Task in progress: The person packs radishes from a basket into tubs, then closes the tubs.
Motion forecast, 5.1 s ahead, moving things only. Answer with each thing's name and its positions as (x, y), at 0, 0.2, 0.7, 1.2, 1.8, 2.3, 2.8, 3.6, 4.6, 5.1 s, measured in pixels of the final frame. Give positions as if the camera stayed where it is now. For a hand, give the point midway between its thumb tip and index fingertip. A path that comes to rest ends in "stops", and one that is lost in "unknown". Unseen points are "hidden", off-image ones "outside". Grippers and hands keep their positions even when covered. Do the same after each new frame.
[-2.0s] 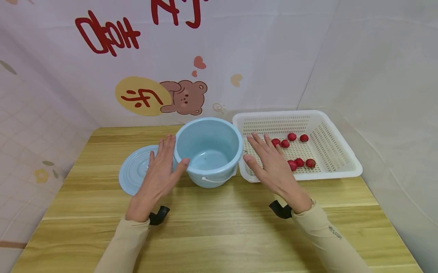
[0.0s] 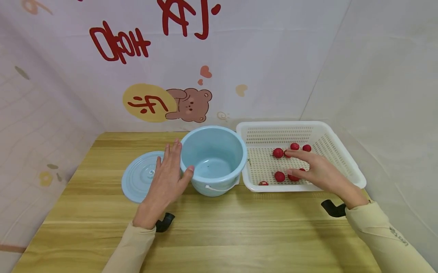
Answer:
red radish: (293, 177) (293, 177) (293, 177) (293, 177) (293, 175) (296, 168) (294, 158) (262, 149) (218, 157) (216, 162)
right hand: (289, 164) (291, 166) (293, 170) (292, 174) (292, 178) (297, 170) (296, 160) (265, 151) (218, 160) (213, 165)

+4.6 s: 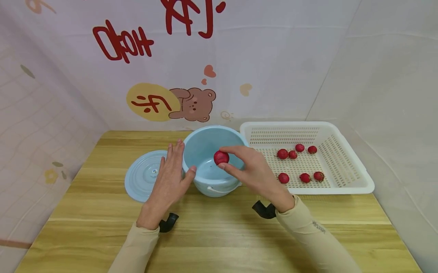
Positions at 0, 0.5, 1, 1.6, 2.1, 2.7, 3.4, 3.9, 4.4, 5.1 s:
red radish: (221, 159) (218, 164) (218, 178) hidden hidden hidden hidden hidden hidden hidden
right hand: (221, 161) (216, 166) (228, 164) (260, 157) (277, 161) (281, 168) (281, 174) (281, 179) (283, 181) (286, 174)

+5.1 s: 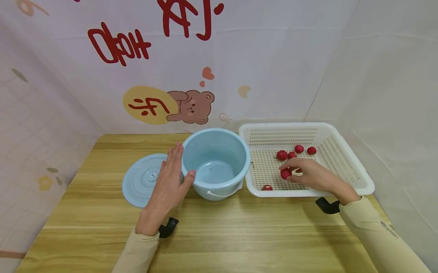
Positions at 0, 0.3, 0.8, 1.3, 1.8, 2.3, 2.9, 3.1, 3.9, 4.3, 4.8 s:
red radish: (285, 174) (286, 168) (282, 163) (267, 157) (247, 154) (230, 159) (219, 165) (217, 165) (216, 176) stops
right hand: (286, 175) (286, 171) (283, 166) (269, 160) (248, 156) (232, 160) (218, 167) (216, 168) (247, 162) (263, 164) (266, 168)

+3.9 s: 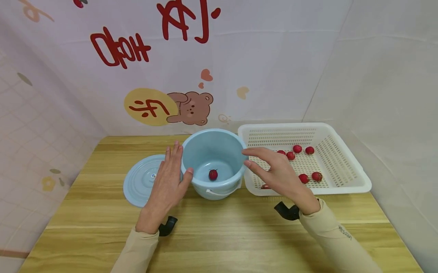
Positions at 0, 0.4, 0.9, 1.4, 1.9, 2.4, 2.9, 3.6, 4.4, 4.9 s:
red radish: (265, 187) (265, 187) (265, 187) (265, 187) (265, 187) (265, 187) (265, 187) (266, 186) (271, 173) (272, 166)
right hand: (245, 161) (260, 162) (264, 167) (262, 172) (262, 175) (261, 180) (262, 186) (266, 189) (271, 175) (273, 168)

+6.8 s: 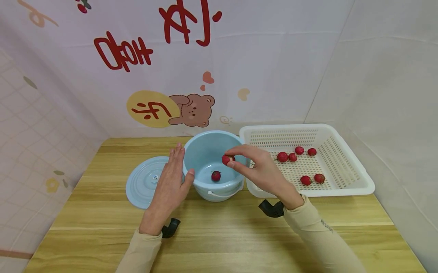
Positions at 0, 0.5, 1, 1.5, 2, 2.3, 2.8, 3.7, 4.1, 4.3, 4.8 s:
red radish: (227, 159) (223, 166) (213, 163) stops
right hand: (228, 162) (221, 170) (225, 171) (250, 160) (268, 147) (274, 140) (279, 138) (284, 144) (282, 150) (281, 152) (279, 156)

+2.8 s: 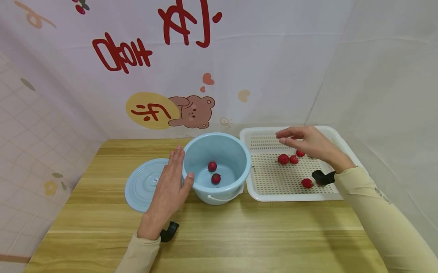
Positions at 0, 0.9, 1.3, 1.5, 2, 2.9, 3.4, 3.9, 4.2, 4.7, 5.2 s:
red radish: (283, 159) (283, 159) (283, 159) (283, 159) (282, 158) (282, 155) (284, 148) (289, 142) (289, 142) (286, 141) (277, 146)
right hand: (280, 140) (285, 146) (283, 152) (282, 154) (280, 158) (281, 157) (283, 149) (289, 143) (288, 142) (284, 140) (274, 144)

